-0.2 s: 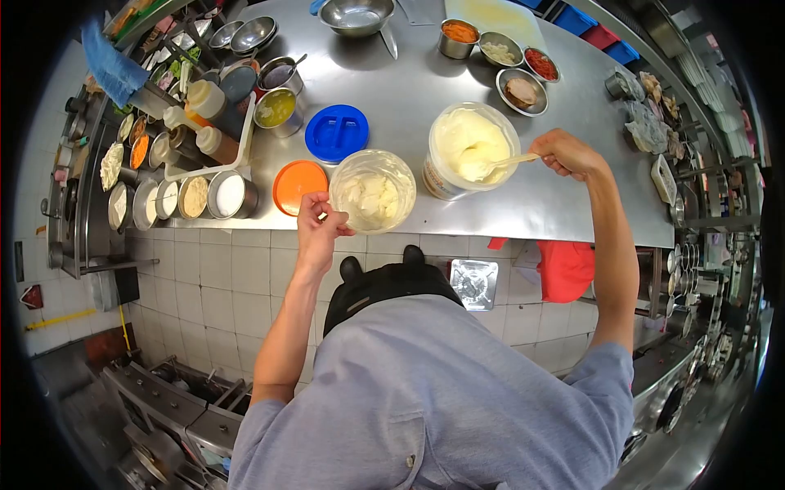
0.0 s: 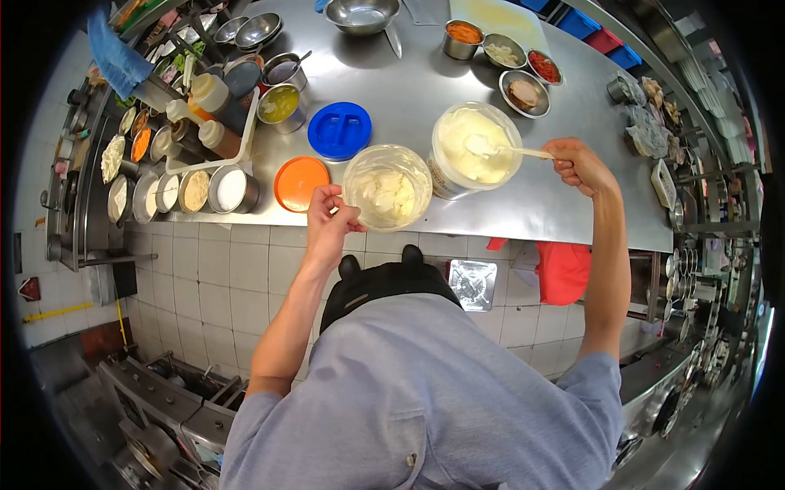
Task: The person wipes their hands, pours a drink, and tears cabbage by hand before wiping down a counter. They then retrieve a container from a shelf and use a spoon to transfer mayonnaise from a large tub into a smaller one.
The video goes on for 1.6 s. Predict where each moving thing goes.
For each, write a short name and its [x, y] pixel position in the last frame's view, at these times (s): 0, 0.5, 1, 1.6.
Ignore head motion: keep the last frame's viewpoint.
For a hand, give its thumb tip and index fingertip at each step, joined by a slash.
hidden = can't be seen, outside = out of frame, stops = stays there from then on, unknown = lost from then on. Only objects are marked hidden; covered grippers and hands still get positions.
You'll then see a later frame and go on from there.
cream-colored long-handled spoon: [513, 151] [424, 197] [413, 200] [422, 195]
right hand: [549, 149]/[544, 158] [454, 213]/[454, 206] [448, 213]/[447, 208] [446, 208]/[445, 204]

